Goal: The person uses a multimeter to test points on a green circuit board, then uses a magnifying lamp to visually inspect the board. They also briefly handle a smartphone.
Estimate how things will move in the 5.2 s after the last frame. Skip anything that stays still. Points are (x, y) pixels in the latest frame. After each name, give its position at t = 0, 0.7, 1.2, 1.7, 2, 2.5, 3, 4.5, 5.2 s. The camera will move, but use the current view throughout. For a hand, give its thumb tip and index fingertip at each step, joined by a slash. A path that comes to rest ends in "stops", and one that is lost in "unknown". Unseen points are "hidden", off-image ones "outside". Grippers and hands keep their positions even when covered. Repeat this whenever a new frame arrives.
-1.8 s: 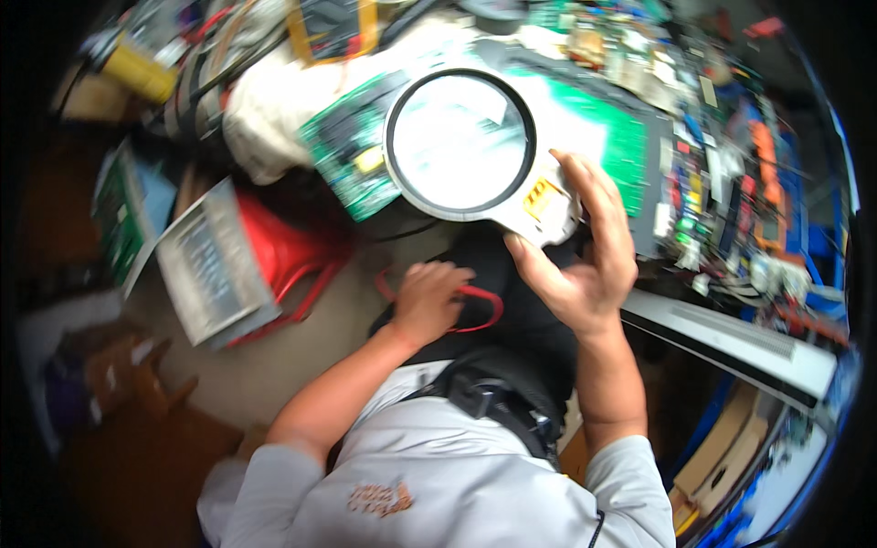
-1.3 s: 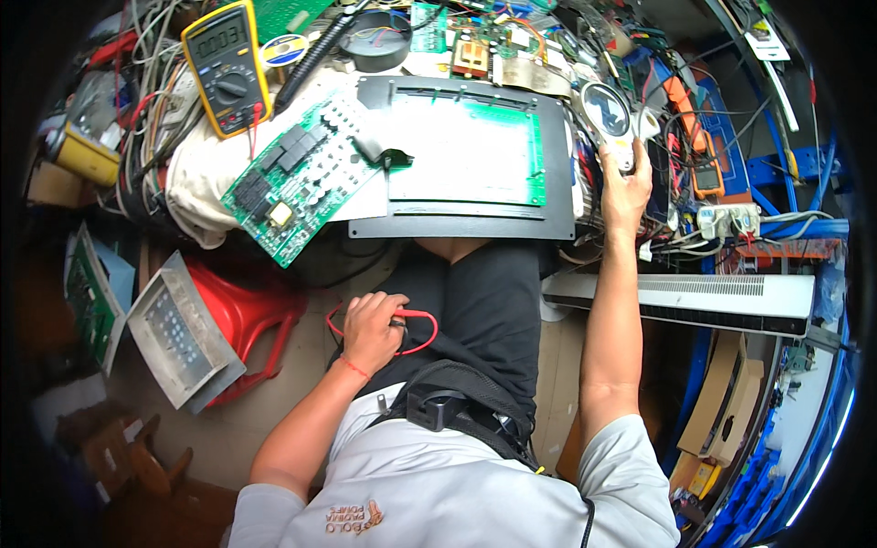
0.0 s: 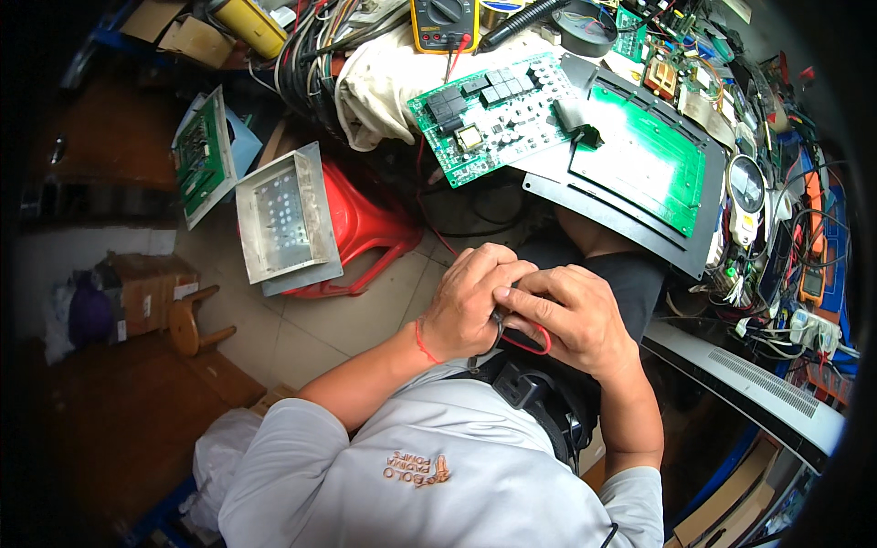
red multimeter probe: (523, 318) (555, 226) (523, 200) (497, 191) (491, 191) (489, 193) (487, 191) (486, 191) (484, 209)
black multimeter probe: (496, 315) (414, 223) (383, 187) (382, 165) (389, 161) (395, 159) stops
left hand: (525, 304)/(531, 267) (367, 239)/(406, 184) (388, 176)/(396, 156) (405, 151)/(407, 147) (417, 148)/(415, 146) (425, 149)/(421, 152) (424, 150)/(422, 152) stops
right hand: (511, 323)/(500, 291) (543, 240)/(555, 217) (510, 213)/(516, 177) (487, 201)/(491, 173) (482, 203)/(485, 173) (481, 201)/(482, 175) (479, 204)/(479, 172) (481, 203)/(483, 176) (479, 220)/(483, 199)

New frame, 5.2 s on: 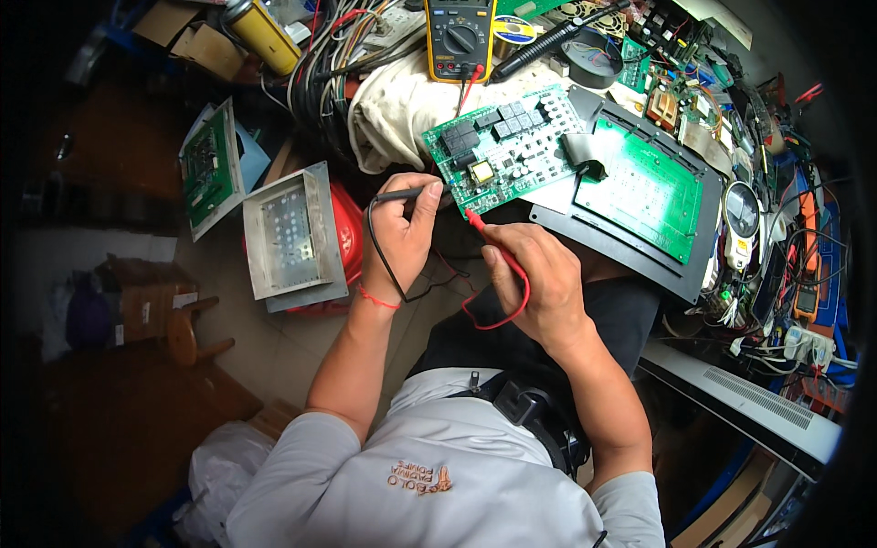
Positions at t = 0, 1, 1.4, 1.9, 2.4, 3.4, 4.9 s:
red multimeter probe: (493, 240) (506, 239) (507, 241) (506, 235) (499, 218) stops
right hand: (488, 249)/(493, 231) (497, 246)/(504, 229) (498, 248)/(505, 230) (499, 241)/(503, 223) (489, 230)/(497, 207) (487, 233)/(496, 208) (482, 224)/(491, 204)

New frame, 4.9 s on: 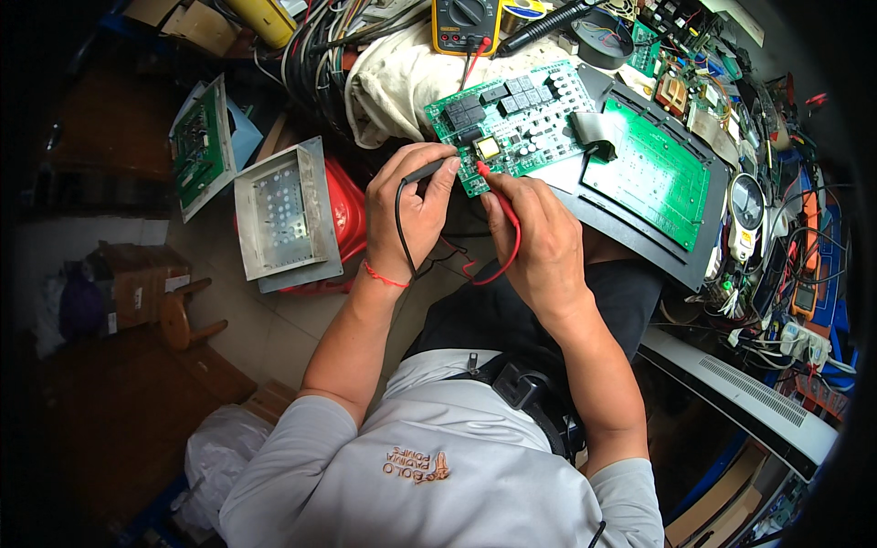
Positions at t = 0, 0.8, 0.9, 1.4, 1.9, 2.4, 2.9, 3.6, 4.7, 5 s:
red multimeter probe: (499, 193) (493, 194) (492, 192) (494, 191) (494, 194) (493, 195) (558, 257) (634, 300) (610, 292) (609, 292)
black multimeter probe: hidden (430, 174) (429, 174) (429, 173) (428, 172) (428, 171) (391, 193) (453, 321) (469, 326) (468, 325)
right hand: (486, 201)/(496, 180) (487, 205)/(494, 182) (486, 204)/(494, 182) (486, 203)/(495, 181) (487, 204)/(495, 182) (487, 206)/(495, 184) (559, 259)/(561, 247) (653, 293)/(638, 297) (619, 294)/(614, 291) (619, 294)/(613, 291)

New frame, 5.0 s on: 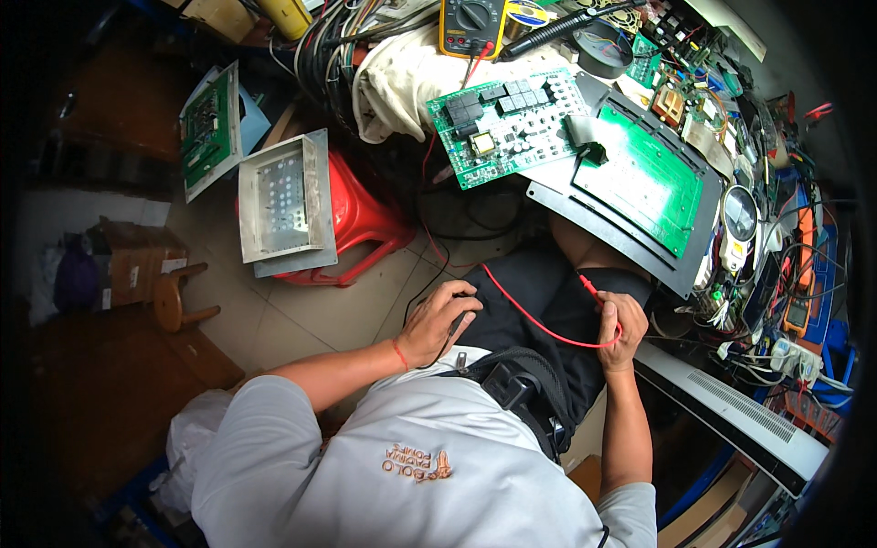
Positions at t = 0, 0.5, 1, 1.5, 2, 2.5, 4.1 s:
red multimeter probe: (598, 296) (598, 293) (597, 294) (588, 286) (511, 324) (431, 293) (472, 307)
black multimeter probe: (456, 321) (450, 317) (445, 315) (444, 294) (479, 316) (424, 292) (468, 312)
left hand: (469, 317)/(478, 306) (467, 312)/(477, 295) (462, 309)/(471, 296) (467, 287)/(470, 276) (493, 287)/(524, 264) (453, 278)/(455, 276) (491, 307)/(478, 309)
right hand: (608, 298)/(602, 296) (609, 296)/(603, 293) (607, 296)/(602, 292) (586, 300)/(588, 291) (506, 315)/(503, 293) (604, 295)/(610, 281) (607, 289)/(610, 284)

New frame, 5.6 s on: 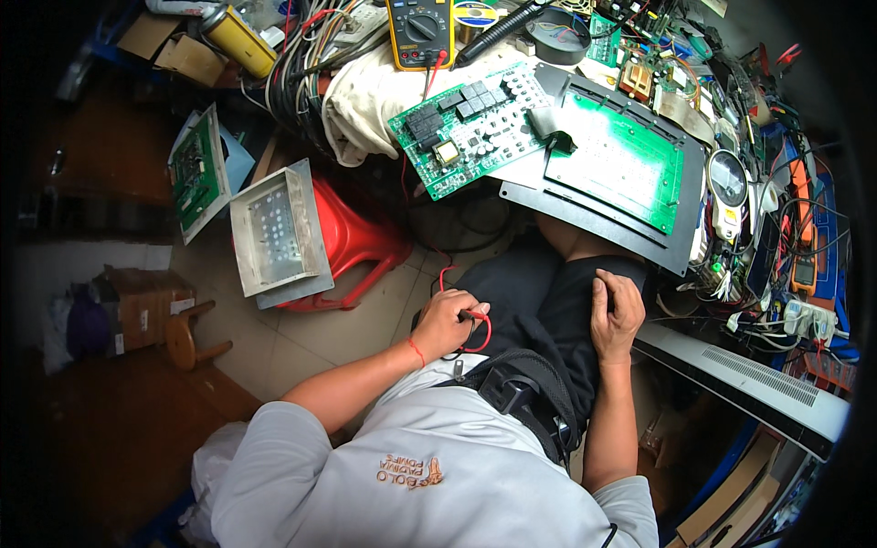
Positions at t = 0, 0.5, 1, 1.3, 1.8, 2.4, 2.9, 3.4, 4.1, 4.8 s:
black multimeter probe: (463, 318) (461, 318) (464, 320) (463, 320) (445, 315) stops
right hand: (599, 279)/(601, 273) (598, 280)/(601, 274) (597, 281)/(600, 275) (596, 280)/(600, 274) (585, 283)/(592, 277) (735, 257)/(770, 269) (738, 252)/(769, 263) (737, 251)/(768, 265) (740, 261)/(778, 271) (578, 277)/(600, 298)

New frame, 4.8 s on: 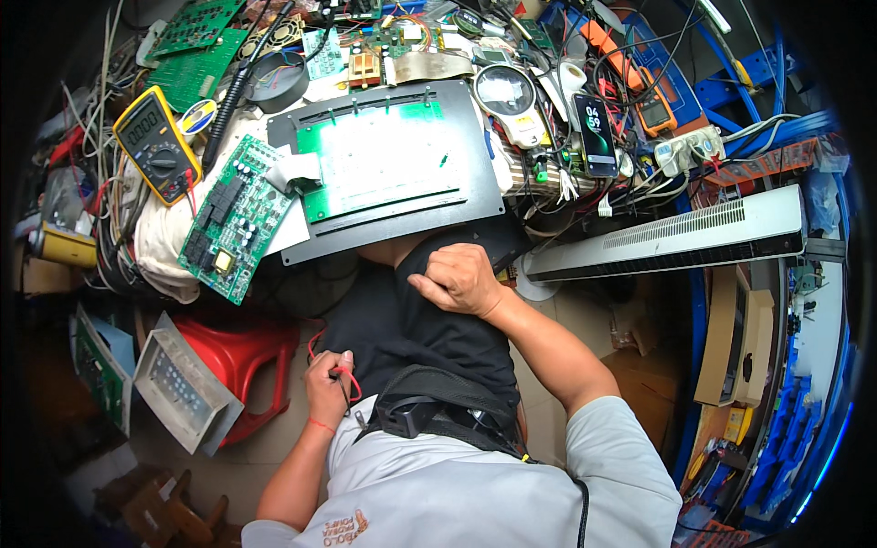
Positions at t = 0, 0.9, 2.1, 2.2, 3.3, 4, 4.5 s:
red multimeter probe: (340, 371) (343, 369) (357, 361) (356, 361) (356, 362) (357, 361) hidden
black multimeter probe: (336, 375) (338, 373) (355, 367) (355, 367) (354, 367) (354, 366) hidden
left hand: (349, 352)/(345, 369) (353, 353)/(346, 368) (366, 348)/(358, 361) stops
right hand: (411, 279)/(443, 283) (423, 276)/(451, 282) (433, 266)/(455, 275) (434, 265)/(455, 274) unknown

